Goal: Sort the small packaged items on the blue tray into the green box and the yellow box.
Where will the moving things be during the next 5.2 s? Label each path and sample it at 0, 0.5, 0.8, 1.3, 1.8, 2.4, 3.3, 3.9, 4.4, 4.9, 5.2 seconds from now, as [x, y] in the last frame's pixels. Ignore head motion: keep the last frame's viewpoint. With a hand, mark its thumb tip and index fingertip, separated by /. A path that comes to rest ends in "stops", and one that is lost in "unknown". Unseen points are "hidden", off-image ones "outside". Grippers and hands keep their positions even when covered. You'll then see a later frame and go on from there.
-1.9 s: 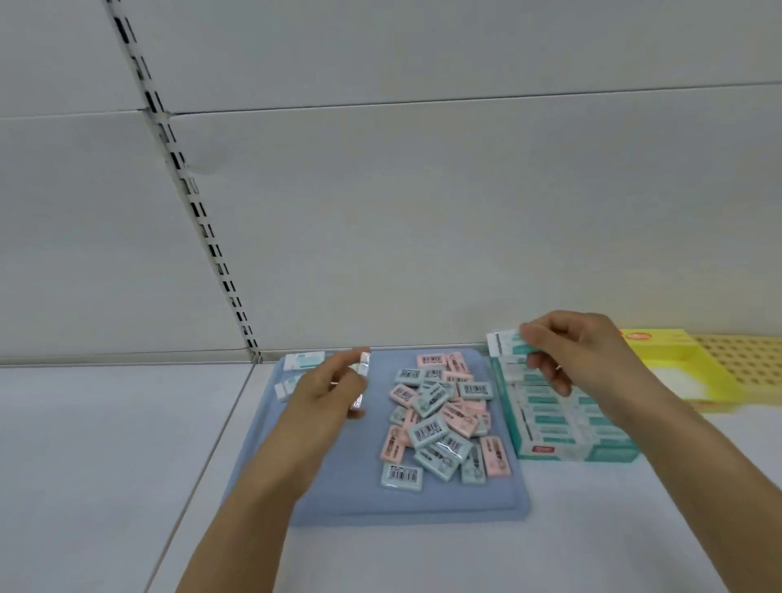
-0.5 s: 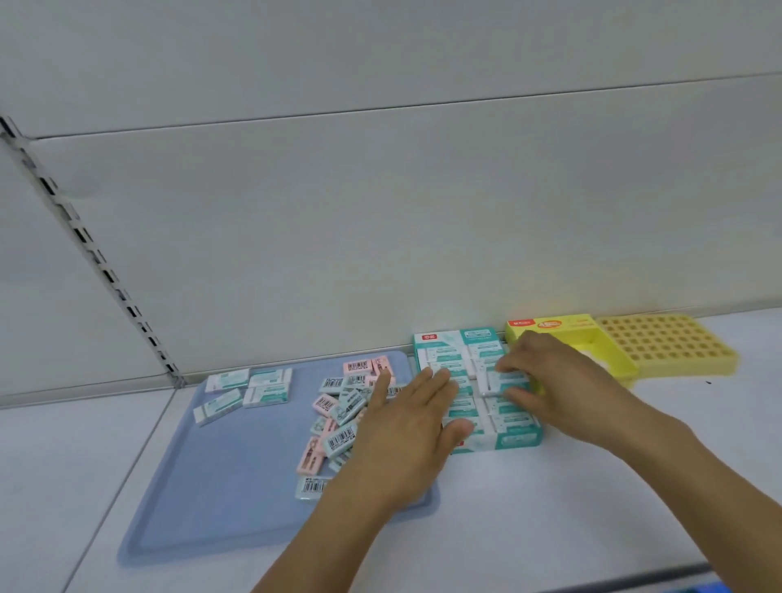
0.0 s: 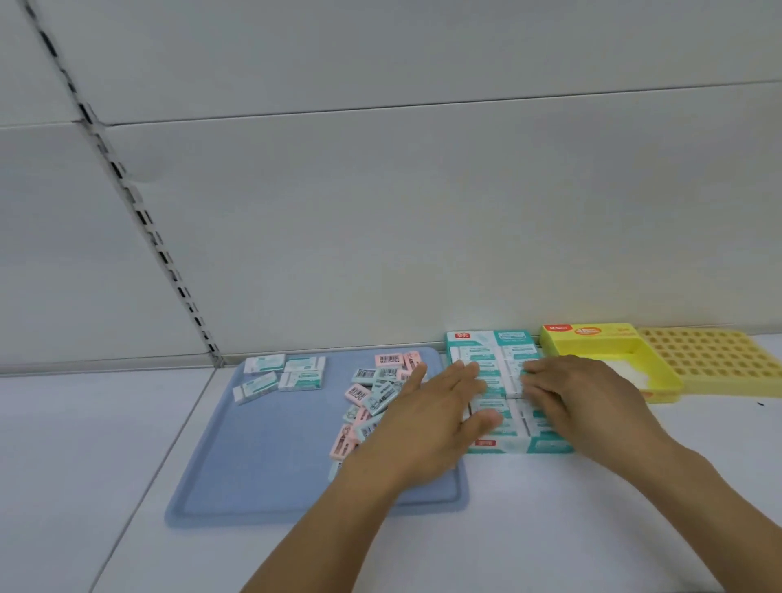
white and teal eraser: [255, 388] [262, 385] [268, 391] [363, 356] [424, 376] [514, 395] hidden hidden hidden hidden hidden
white and teal eraser: [301, 380] [291, 381] [292, 395] [484, 398] hidden hidden hidden hidden hidden hidden hidden
white and teal eraser: [264, 363] [264, 363] [264, 363] [264, 363] [264, 363] [264, 363] [264, 363] [263, 396] [291, 406] [358, 396] [398, 390]
white and teal eraser: [305, 364] [305, 364] [305, 364] [305, 364] [305, 364] [305, 364] [304, 367] [304, 369] [352, 356] [449, 370] [502, 419]
left hand: [494, 405]/[487, 369] [257, 400]/[257, 376] [257, 401]/[256, 379] [351, 371]/[354, 355] [422, 398]/[411, 356] [487, 370]/[494, 366] [343, 344]/[348, 322] [266, 394]/[270, 371] [297, 356]/[324, 368] [427, 370]/[429, 379] [403, 365]/[426, 360]
right hand: [531, 398]/[532, 400] [304, 384]/[305, 371] [307, 402]/[316, 386] [500, 411]/[490, 397] [478, 390]/[469, 360] [535, 372]/[525, 371] [516, 369]/[515, 358] [291, 377]/[301, 359] [341, 363]/[341, 334] [460, 390]/[459, 361] [515, 434]/[516, 415]

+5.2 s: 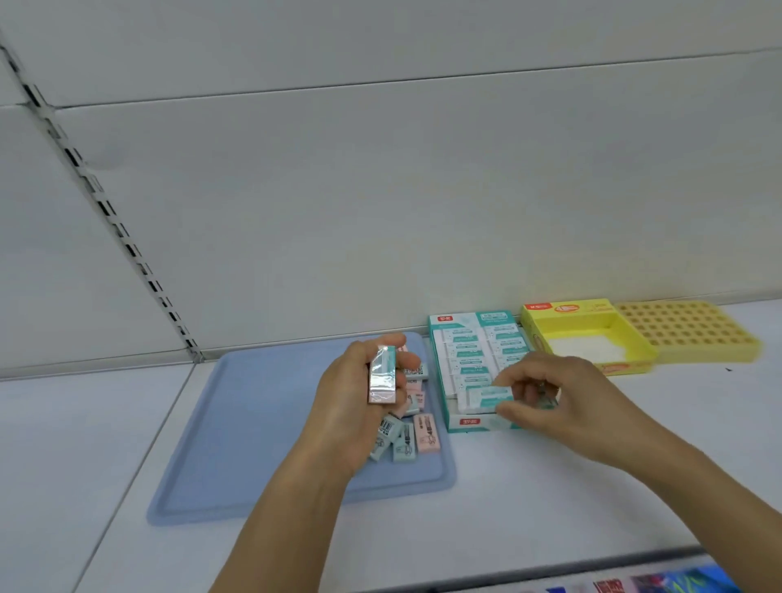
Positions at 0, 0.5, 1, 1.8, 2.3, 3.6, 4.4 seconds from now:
green display box: [484, 369] [484, 369] [484, 369] [484, 369] [487, 365] [599, 350] [599, 350]
yellow display box: [586, 336] [586, 336] [586, 336] [586, 336] [586, 336] [558, 281] [508, 370]
white and teal eraser: [382, 374] [391, 372] [459, 395] hidden hidden hidden hidden
left hand: [387, 349]/[410, 343] [369, 330]/[409, 330] [421, 321]/[477, 346] [474, 448]/[465, 401] [522, 438]/[471, 337] [595, 402]/[532, 350] [391, 394]/[395, 396]
right hand: [500, 412]/[500, 392] [476, 412]/[477, 414] [470, 378]/[441, 373] [533, 423]/[529, 403] [526, 421]/[501, 349] [590, 311]/[581, 306] [416, 337]/[414, 327]

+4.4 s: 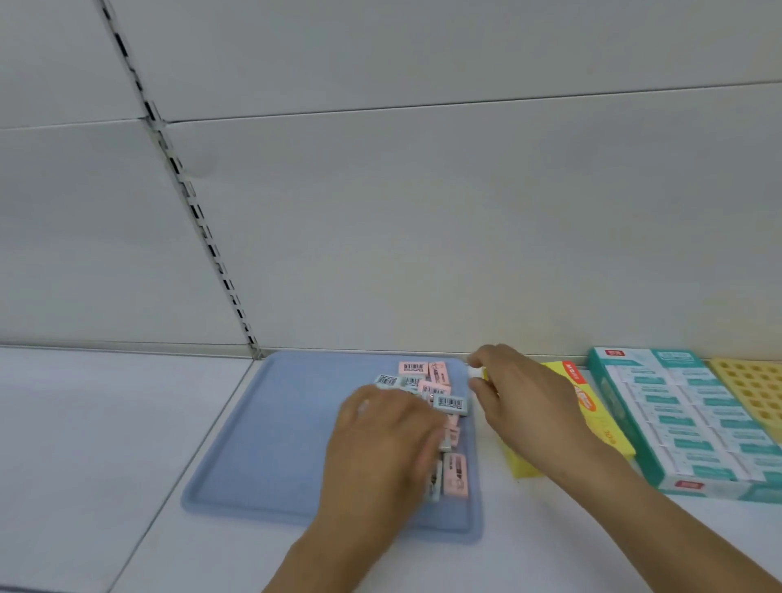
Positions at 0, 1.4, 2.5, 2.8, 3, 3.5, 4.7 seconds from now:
yellow display box: [572, 418] [553, 425] stops
small pale green eraser: hidden [446, 375] [463, 375] [501, 382] [522, 385] [504, 400] hidden
left hand: [439, 428]/[443, 429] [486, 384]/[488, 357] [460, 392]/[452, 350] [492, 386]/[480, 347] [511, 382]/[485, 331] [528, 463]/[495, 342] [398, 385]/[389, 382]
right hand: [472, 368]/[470, 356] [512, 397]/[507, 368] [502, 369]/[481, 346] [506, 386]/[495, 373] [519, 392]/[528, 387] [500, 392]/[510, 394] [410, 380]/[428, 378]

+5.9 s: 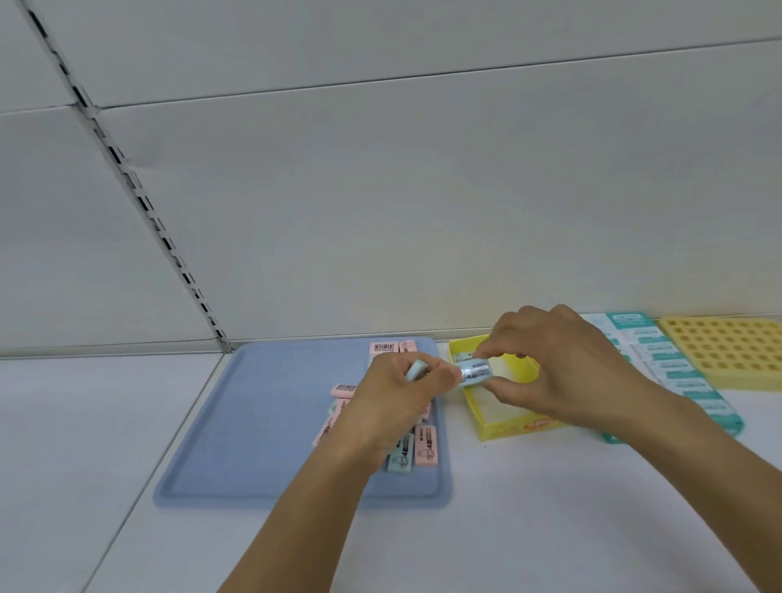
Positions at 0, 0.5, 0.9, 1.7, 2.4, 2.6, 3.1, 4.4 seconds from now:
small pale green eraser: [417, 370] [427, 360] [444, 363] [481, 404] [481, 400] stops
small pale green eraser: hidden hidden hidden hidden hidden hidden [383, 429] [500, 389]
left hand: [456, 364]/[460, 377] [422, 363]/[430, 342] [435, 357]/[431, 326] [491, 423]/[466, 346] [361, 386]/[361, 368] [332, 411]/[336, 397] [384, 462]/[371, 420] [488, 419]/[467, 383]
right hand: [487, 378]/[478, 367] [476, 378]/[471, 360] [472, 331]/[452, 319] [488, 402]/[484, 395] [438, 374]/[433, 378] [401, 402]/[403, 397] [358, 455]/[372, 408] [504, 373]/[510, 370]

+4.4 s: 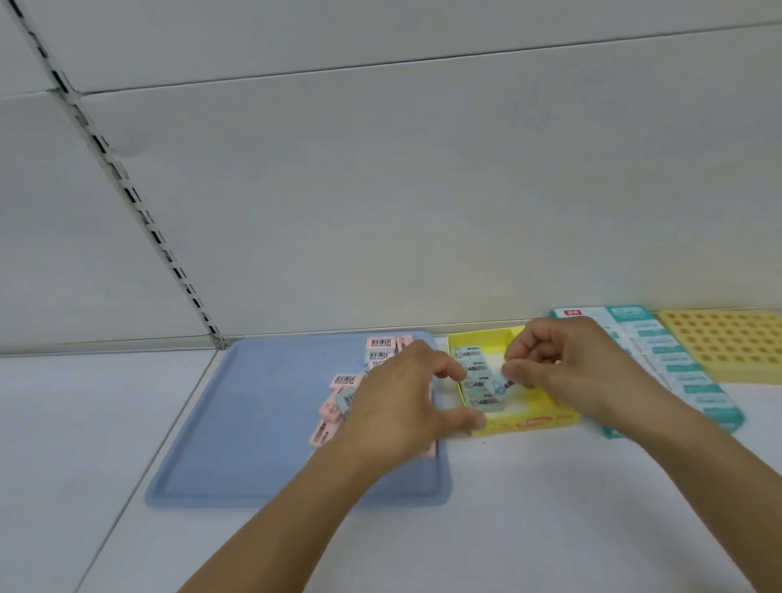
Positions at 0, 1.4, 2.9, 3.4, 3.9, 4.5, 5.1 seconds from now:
small pale green eraser: [500, 384] [485, 402] hidden [490, 407] stops
small pale green eraser: hidden hidden [400, 361] [465, 369] stops
small pink eraser: hidden hidden hidden hidden [388, 384] [468, 309] [492, 347]
small pink eraser: hidden hidden hidden hidden [379, 365] [355, 330] [388, 334]
left hand: [487, 416]/[466, 378] [479, 413]/[468, 362] [354, 306]/[425, 335] [361, 346]/[370, 337] [391, 360]/[381, 365] [386, 312]/[390, 335] [480, 373]/[477, 352]
right hand: [504, 368]/[510, 365] [499, 377]/[487, 383] [410, 345]/[410, 355] [465, 352]/[464, 362] [389, 382]/[403, 373] [470, 324]/[467, 315] [502, 340]/[495, 336]

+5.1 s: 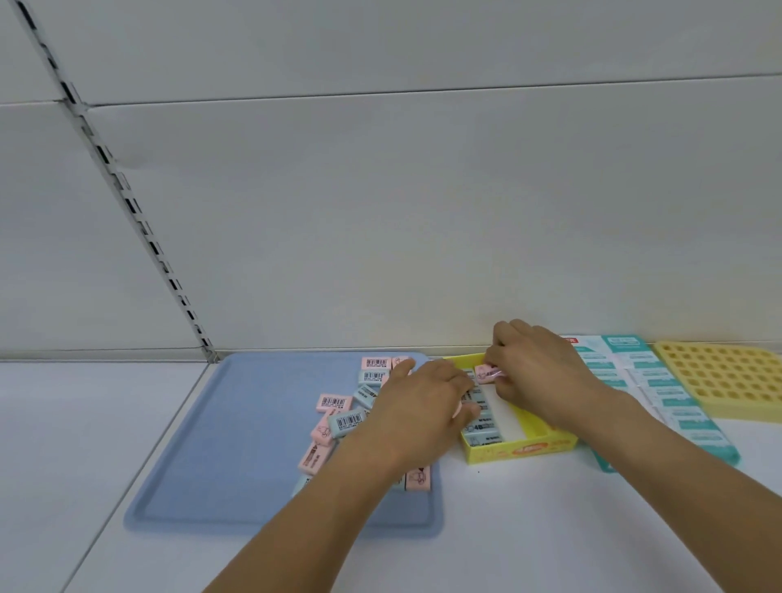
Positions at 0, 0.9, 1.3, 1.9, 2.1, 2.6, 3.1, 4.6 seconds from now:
small pink eraser: [385, 357] [436, 365] [461, 353] [468, 337] [470, 339] [498, 387] [489, 386] hidden
left hand: [475, 399]/[473, 377] [428, 315]/[465, 315] [443, 330]/[466, 336] [472, 355]/[467, 347] [467, 350]/[470, 340] [464, 393]/[449, 360] [467, 396]/[457, 378] [454, 351]/[456, 362]
right hand: [498, 366]/[491, 361] [464, 347]/[457, 337] [463, 354]/[458, 341] [470, 344]/[467, 326] [469, 357]/[464, 326] [495, 377]/[482, 372] [484, 380]/[487, 384] [478, 363]/[480, 351]

